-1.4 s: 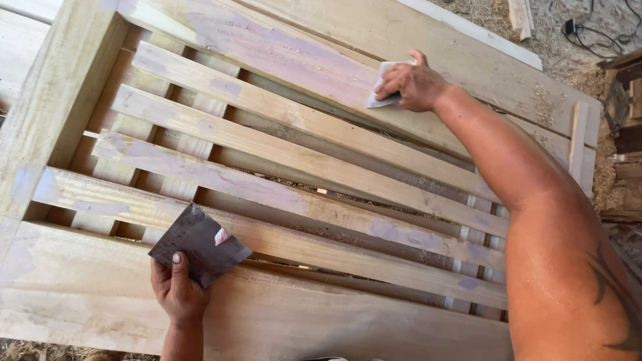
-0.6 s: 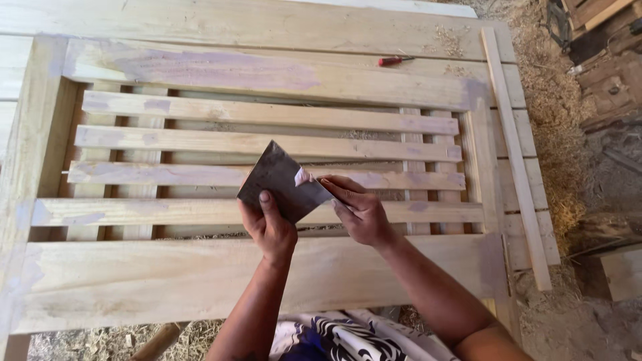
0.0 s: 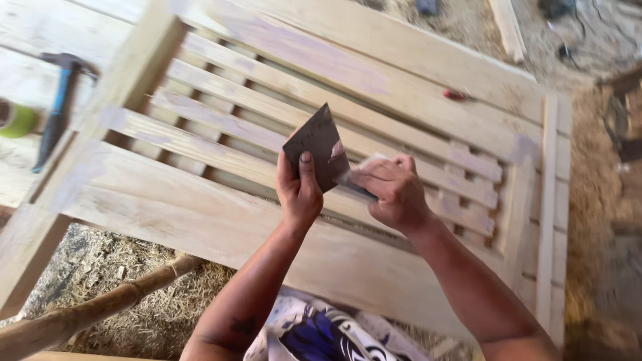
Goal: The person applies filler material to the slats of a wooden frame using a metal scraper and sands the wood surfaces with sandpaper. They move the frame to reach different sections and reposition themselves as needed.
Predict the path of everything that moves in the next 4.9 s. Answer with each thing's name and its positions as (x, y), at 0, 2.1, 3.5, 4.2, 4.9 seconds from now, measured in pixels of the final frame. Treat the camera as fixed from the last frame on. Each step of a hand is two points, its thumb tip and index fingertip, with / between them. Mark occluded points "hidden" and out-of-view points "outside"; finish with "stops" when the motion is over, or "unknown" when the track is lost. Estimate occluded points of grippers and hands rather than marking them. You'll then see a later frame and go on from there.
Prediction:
large dark metal scraper: (317, 150) hidden (230, 201) (214, 170) (288, 139)
small metal scraper: (363, 178) outside outside (352, 58) (341, 147)
right hand: (372, 187)/(352, 181) outside outside (364, 68)/(354, 61) (346, 157)/(330, 143)

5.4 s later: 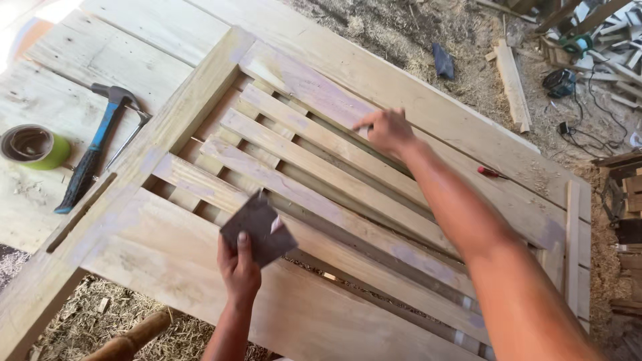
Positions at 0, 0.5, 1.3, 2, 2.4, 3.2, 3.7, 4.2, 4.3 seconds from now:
large dark metal scraper: (259, 230) (260, 252) (251, 251) (463, 249) (555, 347) (597, 320) (390, 208) (378, 205) (378, 201)
small metal scraper: (365, 129) (346, 91) (364, 108) (496, 278) (599, 326) (630, 343) (515, 220) (426, 142) (436, 136)
left hand: (244, 237)/(244, 225) (245, 255)/(245, 241) (234, 253)/(236, 242) (448, 255)/(438, 235) (545, 323)/(549, 310) (591, 313)/(593, 287) (384, 203)/(385, 197) (371, 199)/(371, 195) (371, 198)/(370, 195)
right hand: (378, 131)/(353, 132) (361, 96)/(342, 96) (373, 102)/(361, 111) (494, 292)/(491, 267) outside/(603, 263) (630, 353)/(627, 345) (519, 224)/(510, 221) (438, 142)/(423, 148) (445, 146)/(426, 150)

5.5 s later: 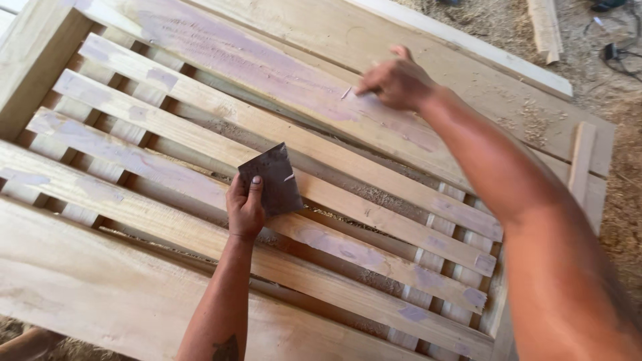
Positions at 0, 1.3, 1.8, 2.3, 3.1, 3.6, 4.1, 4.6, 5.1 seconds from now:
large dark metal scraper: (271, 182) (269, 179) (270, 181) (270, 182) (304, 189) (373, 247) (383, 233) (317, 181) (314, 180)
small metal scraper: (361, 88) (451, 105) (429, 111) (464, 148) (472, 205) (420, 290) (394, 274) (514, 208) (495, 196)
left hand: (257, 177)/(261, 171) (255, 173)/(259, 167) (256, 175)/(260, 170) (255, 176)/(259, 172) (291, 190)/(292, 177) (349, 244)/(356, 228) (365, 229)/(377, 212) (305, 174)/(310, 170) (301, 174)/(305, 168)
right hand: (375, 87)/(362, 100) (456, 98)/(444, 93) (450, 109)/(426, 112) (471, 148)/(451, 151) (477, 217)/(473, 194) (426, 307)/(415, 282) (409, 277)/(394, 266) (532, 211)/(521, 191) (508, 192)/(488, 180)

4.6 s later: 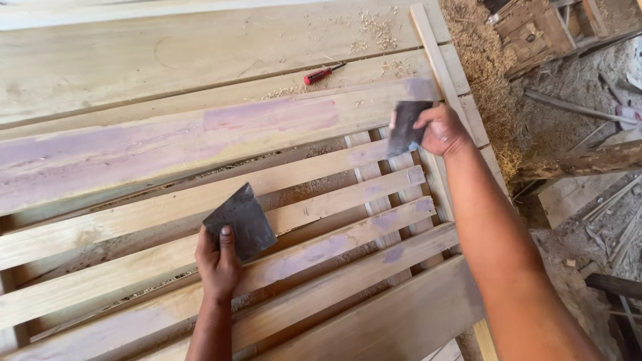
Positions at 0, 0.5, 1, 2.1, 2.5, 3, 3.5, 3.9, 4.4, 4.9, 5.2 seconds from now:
large dark metal scraper: (241, 224) (237, 224) (239, 222) (240, 222) (240, 221) (220, 213) (284, 204) (345, 208) (426, 220) (463, 191) (314, 179)
small metal scraper: (408, 127) (389, 122) (367, 83) (347, 94) (338, 116) (274, 159) (345, 201) (401, 217) (459, 238) (480, 186) (410, 121)
left hand: (225, 227)/(226, 219) (221, 231)/(221, 220) (223, 230)/(222, 219) (227, 228)/(231, 217) (229, 226)/(233, 216) (201, 225)/(193, 207) (266, 221)/(259, 203) (331, 233)/(319, 215) (411, 220)/(403, 200) (453, 200)/(448, 176) (308, 190)/(299, 180)
right hand: (422, 121)/(405, 110) (396, 112)/(376, 112) (375, 86)/(364, 84) (350, 100)/(347, 97) (324, 86)/(330, 89) (284, 165)/(271, 138) (354, 209)/(333, 192) (414, 223)/(400, 216) (460, 202)/(428, 174) (476, 187)/(471, 187) (407, 121)/(399, 128)

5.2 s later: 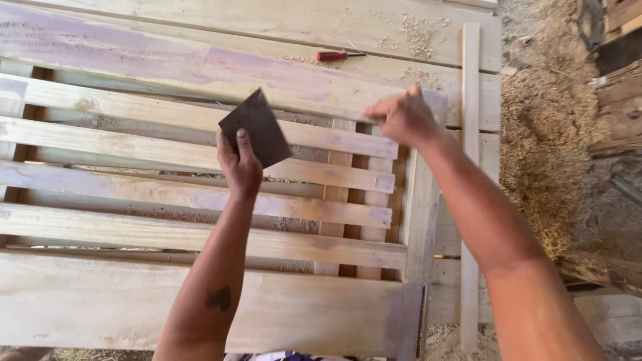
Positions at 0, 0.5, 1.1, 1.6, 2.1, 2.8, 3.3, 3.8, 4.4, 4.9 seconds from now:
large dark metal scraper: (256, 130) (251, 139) (253, 137) (254, 138) (254, 141) (229, 142) (157, 191) (187, 297) (177, 319) (116, 298)
small metal scraper: (374, 118) (356, 68) (406, 81) (414, 86) (414, 90) (287, 117) (255, 244) (212, 360) outside outside
left hand: (243, 135)/(243, 126) (237, 139)/(238, 136) (239, 138)/(238, 131) (241, 137)/(240, 132) (243, 141)/(244, 136) (209, 141)/(215, 131) (127, 196)/(139, 173) (162, 276)/(182, 250) (150, 293)/(173, 262) (81, 313)/(114, 268)
right hand: (371, 117)/(362, 121) (365, 74)/(349, 84) (416, 93)/(398, 100) (413, 88)/(404, 87) (409, 103)/(408, 97) (291, 126)/(291, 102) (265, 248)/(260, 225) (221, 307)/(245, 241) (227, 307)/(263, 259) outside

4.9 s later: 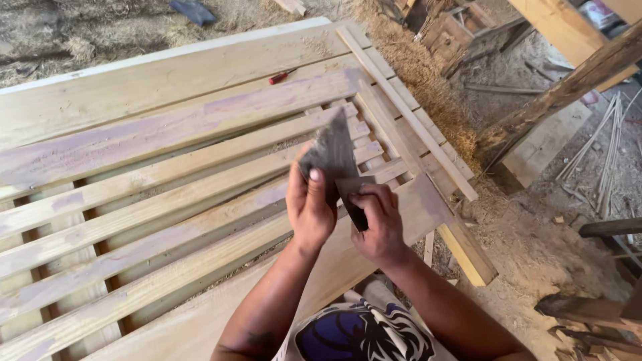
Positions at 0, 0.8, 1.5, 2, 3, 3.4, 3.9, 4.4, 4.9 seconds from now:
large dark metal scraper: (330, 151) (398, 215) (326, 192) (358, 227) (381, 142) (408, 113) (288, 133) (252, 174) (254, 173)
small metal scraper: (355, 199) (430, 173) (333, 235) (375, 180) (451, 123) (430, 108) (382, 95) (351, 85) (321, 96)
left hand: (318, 171)/(317, 145) (366, 228)/(378, 218) (331, 181)/(339, 197) (344, 214)/(343, 195) (378, 143)/(374, 121) (400, 116)/(398, 96) (286, 136)/(279, 133) (245, 175)/(244, 176) (248, 174)/(246, 175)
right hand: (359, 207)/(358, 195) (428, 179)/(437, 183) (334, 244)/(343, 242) (379, 150)/(377, 124) (435, 120)/(437, 114) (426, 110)/(425, 105) (376, 85)/(371, 85) (340, 67)/(343, 63) (313, 71)/(316, 67)

